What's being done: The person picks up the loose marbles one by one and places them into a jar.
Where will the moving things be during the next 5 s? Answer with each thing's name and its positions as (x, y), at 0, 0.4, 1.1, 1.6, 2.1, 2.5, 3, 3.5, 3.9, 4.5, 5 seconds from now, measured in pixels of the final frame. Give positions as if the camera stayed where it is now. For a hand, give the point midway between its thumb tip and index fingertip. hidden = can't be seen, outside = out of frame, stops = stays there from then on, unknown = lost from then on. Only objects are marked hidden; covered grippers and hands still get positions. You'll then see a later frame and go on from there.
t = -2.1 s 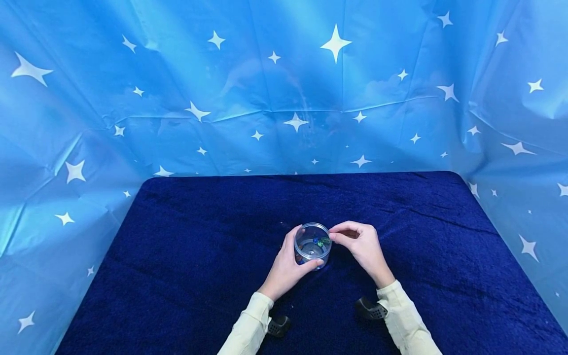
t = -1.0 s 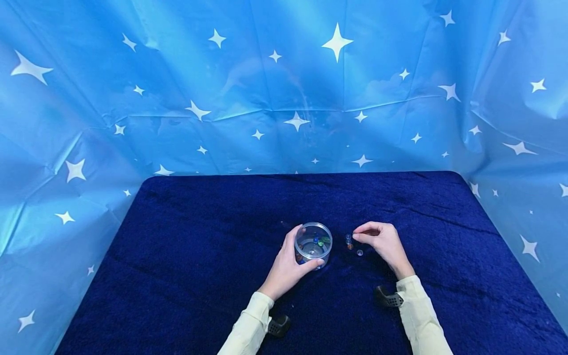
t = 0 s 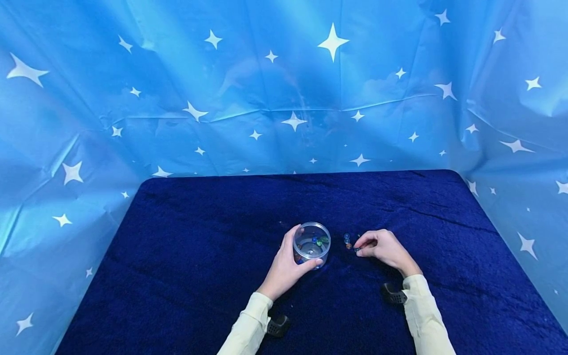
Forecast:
clear purplish glass marble: (357, 250) (356, 235) (346, 224) (332, 227) (324, 232) (320, 235) (319, 237) (318, 237) (317, 237) (317, 238) hidden
right hand: (335, 243) (334, 230) (326, 221) (314, 224) (306, 228) (303, 230) stops

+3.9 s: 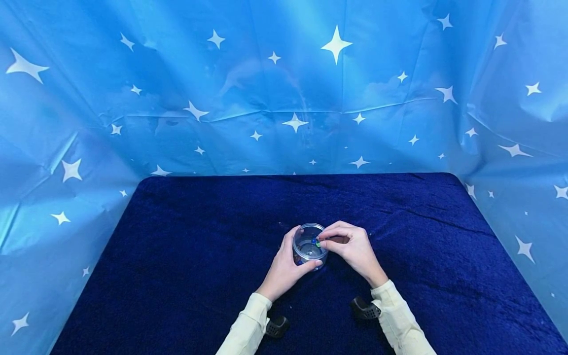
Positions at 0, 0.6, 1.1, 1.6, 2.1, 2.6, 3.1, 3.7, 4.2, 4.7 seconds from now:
amber glass marble: (348, 247) (348, 247) (348, 247) (348, 247) (348, 247) (348, 247) (348, 247) (346, 246) (346, 247) (345, 233)
right hand: (301, 233) (301, 234) (301, 234) (305, 230) (317, 221) (328, 224) (327, 235) (325, 239) (324, 241) (323, 227)

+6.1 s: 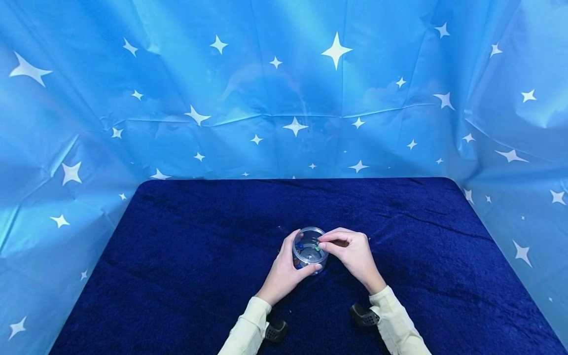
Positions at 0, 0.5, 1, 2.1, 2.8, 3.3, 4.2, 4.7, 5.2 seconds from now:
teal blue glass marble: (343, 246) (343, 246) (343, 246) (343, 246) (343, 246) (343, 246) (340, 245) (341, 239) (334, 232)
right hand: (301, 235) (300, 237) (300, 238) (315, 227) (323, 225) (323, 231) (319, 238) (320, 234) (315, 227)

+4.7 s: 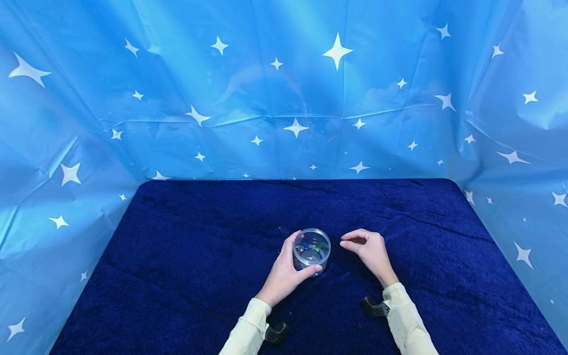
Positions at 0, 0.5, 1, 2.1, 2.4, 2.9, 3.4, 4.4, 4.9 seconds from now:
teal blue glass marble: (342, 241) (335, 233) (325, 237) (315, 244) (315, 245) (315, 245) hidden hidden hidden
right hand: (320, 235) (315, 228) (307, 231) (298, 239) (297, 240) (298, 239) (304, 233) (326, 223) (325, 226)

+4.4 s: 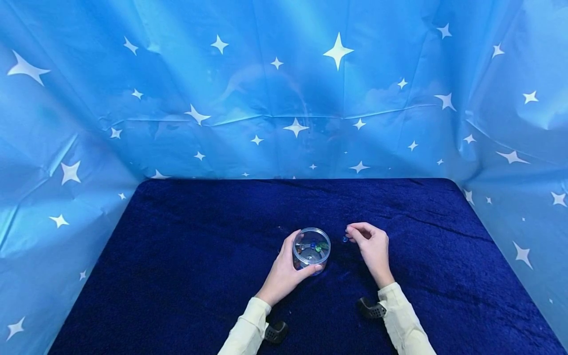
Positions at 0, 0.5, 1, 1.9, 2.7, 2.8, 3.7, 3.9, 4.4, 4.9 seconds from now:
blue glass marble: (345, 241) (345, 241) (345, 241) (345, 236) (331, 232) (328, 233) (317, 242) stops
right hand: (326, 222) (325, 226) (322, 230) (323, 230) (314, 225) (309, 226) (300, 235) stops

